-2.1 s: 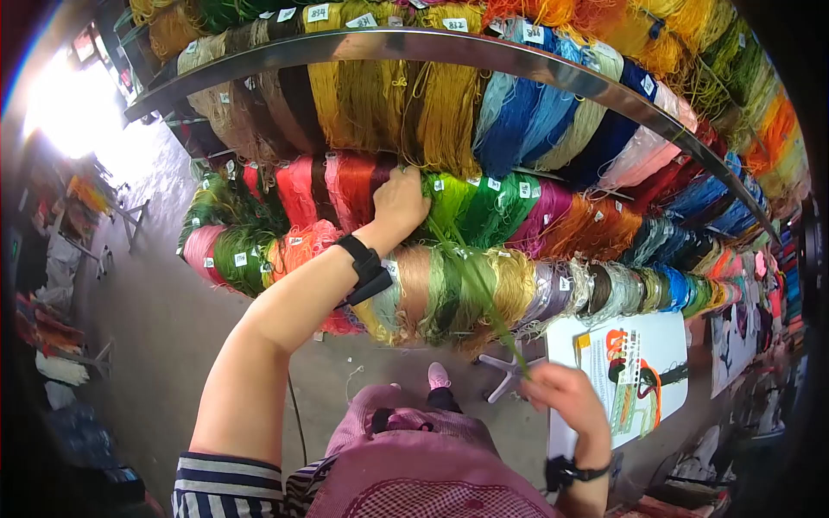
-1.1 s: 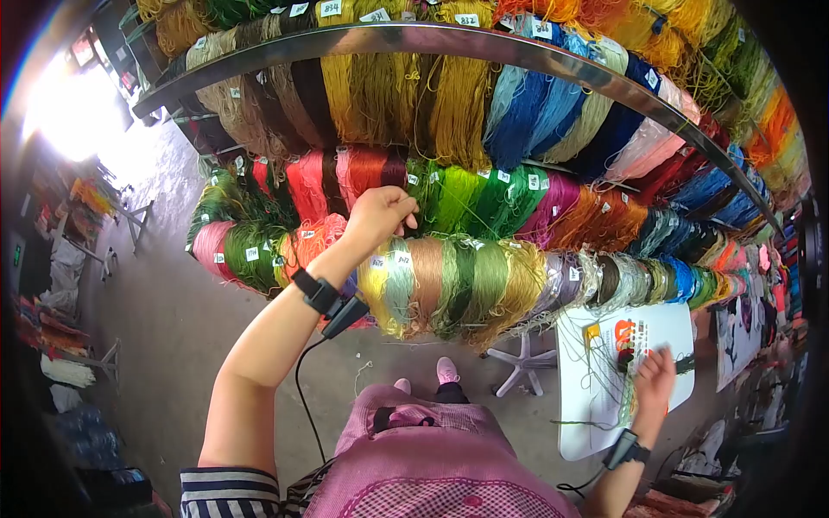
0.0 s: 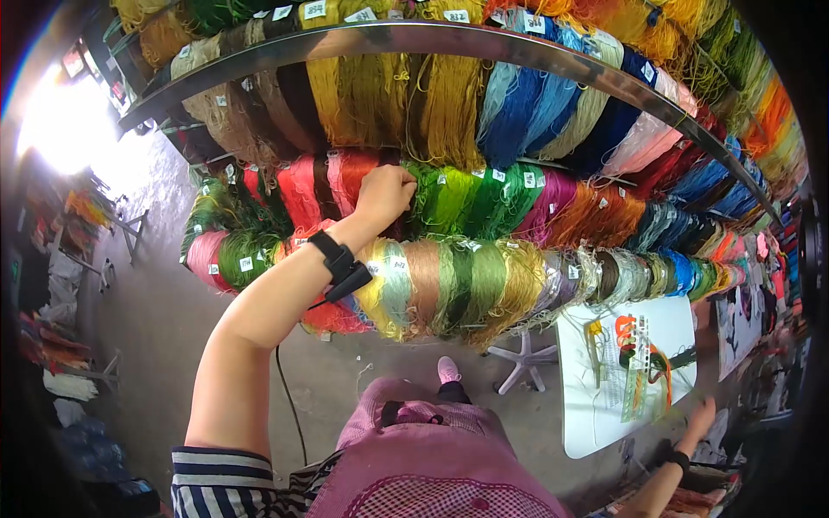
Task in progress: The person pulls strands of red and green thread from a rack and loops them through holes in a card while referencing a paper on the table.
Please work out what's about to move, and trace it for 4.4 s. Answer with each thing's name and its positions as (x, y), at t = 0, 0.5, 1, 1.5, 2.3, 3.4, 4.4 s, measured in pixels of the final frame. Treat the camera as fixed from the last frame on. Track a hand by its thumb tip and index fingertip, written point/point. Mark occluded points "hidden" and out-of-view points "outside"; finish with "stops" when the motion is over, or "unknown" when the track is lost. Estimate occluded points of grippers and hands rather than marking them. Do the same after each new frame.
bunch of green thread strands: (654, 388) (635, 381) (533, 297) (459, 240) (635, 418) (468, 221) (612, 378)
left hand: (415, 185)/(413, 180) (413, 185)/(408, 184) (407, 194)/(401, 195) (418, 231)/(417, 231) (418, 194)/(407, 190) (422, 213)/(422, 211) (416, 184)/(411, 186)
right hand: (702, 402)/(703, 400) (675, 374)/(672, 383) (516, 290)/(498, 290) (455, 205)/(452, 208) (700, 391)/(698, 388) (464, 200)/(458, 202) (660, 335)/(654, 323)

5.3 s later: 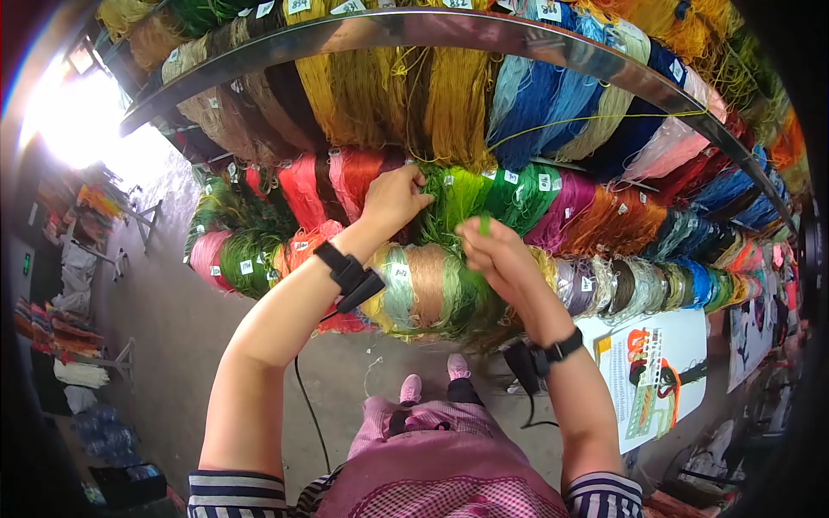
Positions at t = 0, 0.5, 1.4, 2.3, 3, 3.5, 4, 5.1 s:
bunch of green thread strands: (479, 246) (593, 381) (585, 441) (480, 267) (454, 240) (471, 238) (513, 341) (591, 483)
left hand: (428, 196)/(419, 184) (428, 190)/(418, 190) (428, 186)/(417, 197) (412, 186)/(413, 196) (432, 189)/(420, 194) (427, 177)/(431, 167) (423, 168)/(423, 168) (425, 226)/(421, 217)
right hand: (470, 230)/(463, 227) (632, 396)/(630, 396) (597, 405)/(592, 408) (486, 265)/(468, 258) (446, 225)/(442, 226) (458, 229)/(461, 231) (517, 377)/(522, 377) (618, 513)/(616, 513)

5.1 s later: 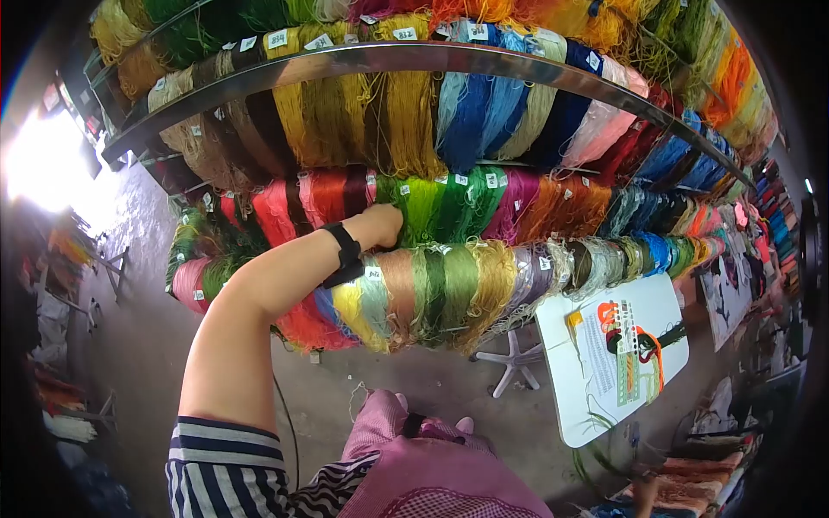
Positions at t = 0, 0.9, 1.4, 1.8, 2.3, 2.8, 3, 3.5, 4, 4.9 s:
bunch of green thread strands: (598, 460) (533, 388) (372, 353) (318, 400) (376, 411) (468, 413) (467, 414) (443, 420) stops
left hand: (389, 236)/(385, 229) (510, 341)/(547, 338) (222, 288)/(231, 285) (225, 354)/(246, 337) (339, 378)/(370, 349) (451, 402)/(493, 372) (437, 394)/(495, 371) (470, 418)/(480, 407) (463, 416)/(477, 397) (420, 401)/(477, 380)
right hand: (635, 480)/(633, 481) (559, 383)/(523, 377) (517, 381)/(520, 385) (505, 389)/(502, 369) (503, 388)/(501, 378) (500, 406)/(489, 408) (493, 412)/(486, 409) (498, 423)/(487, 417) (492, 428)/(485, 422) (489, 416)/(472, 410)

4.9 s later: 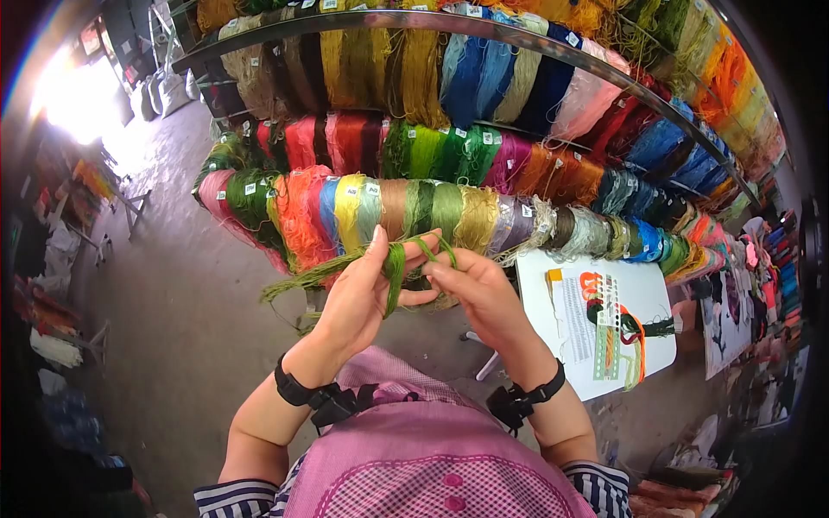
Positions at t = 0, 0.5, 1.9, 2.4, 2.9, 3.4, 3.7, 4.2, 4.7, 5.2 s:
bunch of green thread strands: (396, 265) (408, 266) (396, 269) (400, 275) (400, 283) (408, 269) (406, 271) (409, 278) (418, 270) (413, 269)
left hand: (377, 226)/(432, 238) (408, 264)/(419, 264) (402, 274)/(415, 259) (398, 257)/(417, 256) (380, 249)/(416, 244) (401, 273)/(411, 265) (400, 273)/(407, 265) (375, 242)/(413, 249) (387, 258)/(416, 254) (385, 262)/(416, 255)
right hand: (438, 269)/(424, 266) (436, 284)/(425, 277) (428, 276)/(417, 270) (417, 279)/(403, 267) (437, 257)/(419, 257) (428, 279)/(417, 266) (429, 277)/(418, 263) (447, 253)/(429, 248) (419, 276)/(408, 265) (417, 286)/(402, 272)

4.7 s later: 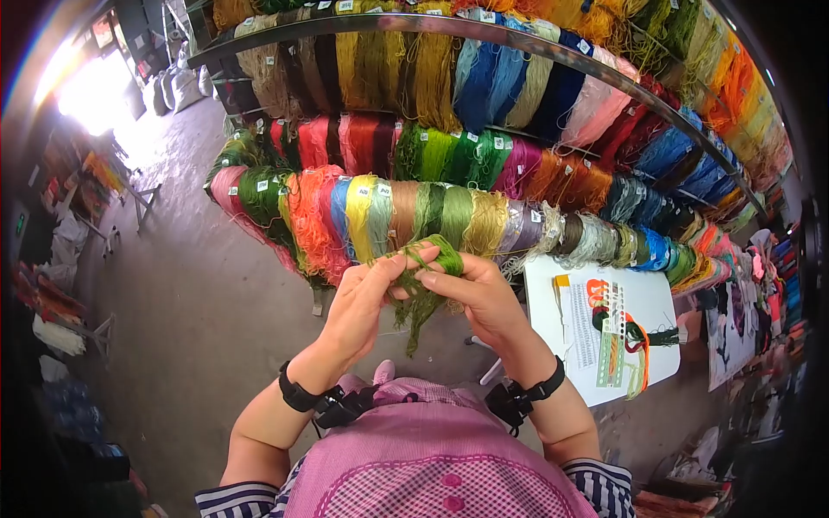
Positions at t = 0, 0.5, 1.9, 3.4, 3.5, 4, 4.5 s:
bunch of green thread strands: (427, 269) (423, 268) (420, 277) (473, 236) (479, 230) (486, 202) (443, 203)
left hand: (398, 256)/(426, 254) (395, 260)/(426, 255) (368, 235)/(437, 245) (404, 142)/(407, 135) (405, 141)/(404, 135) (402, 147)/(397, 146) (434, 200)/(430, 198)
right hand: (428, 276)/(418, 265) (426, 285)/(411, 271) (416, 292)/(403, 284) (490, 239)/(473, 227) (493, 233)/(478, 226) (483, 205)/(471, 204) (440, 169)/(427, 176)

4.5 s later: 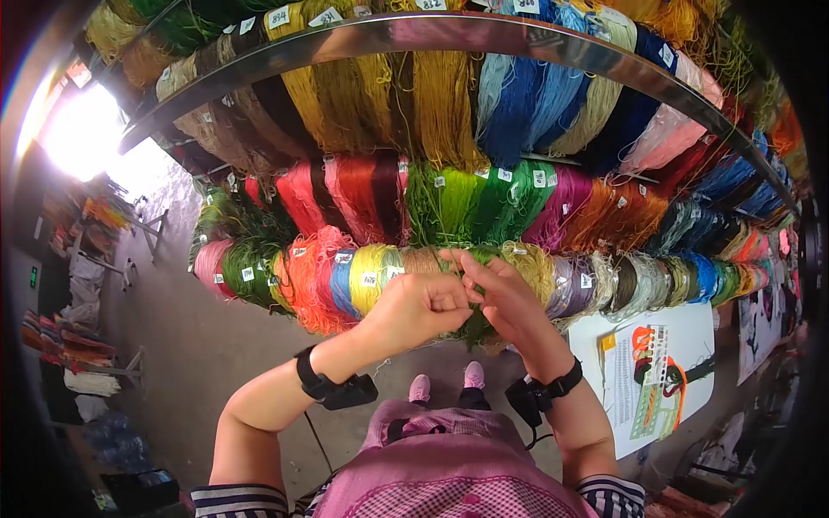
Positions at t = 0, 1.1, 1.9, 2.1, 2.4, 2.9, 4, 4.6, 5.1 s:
bunch of green thread strands: (474, 304) (560, 361) (603, 408) (578, 367) (485, 323) (532, 331) (616, 405) (458, 252) (452, 244)
left hand: (462, 313)/(457, 311) (416, 304)/(409, 305) (409, 221)/(398, 227) (411, 255)/(405, 256) (418, 334)/(415, 341) (416, 252)/(396, 260) (409, 218)/(407, 224) (392, 258)/(397, 268) (405, 201)/(399, 190)
right hand: (468, 258)/(450, 260) (649, 364)/(642, 364) (672, 361)/(665, 339) (604, 328)/(592, 321) (489, 301)/(472, 301) (568, 326)/(562, 324) (693, 333)/(683, 305) (440, 203)/(427, 204) (430, 220)/(423, 215)

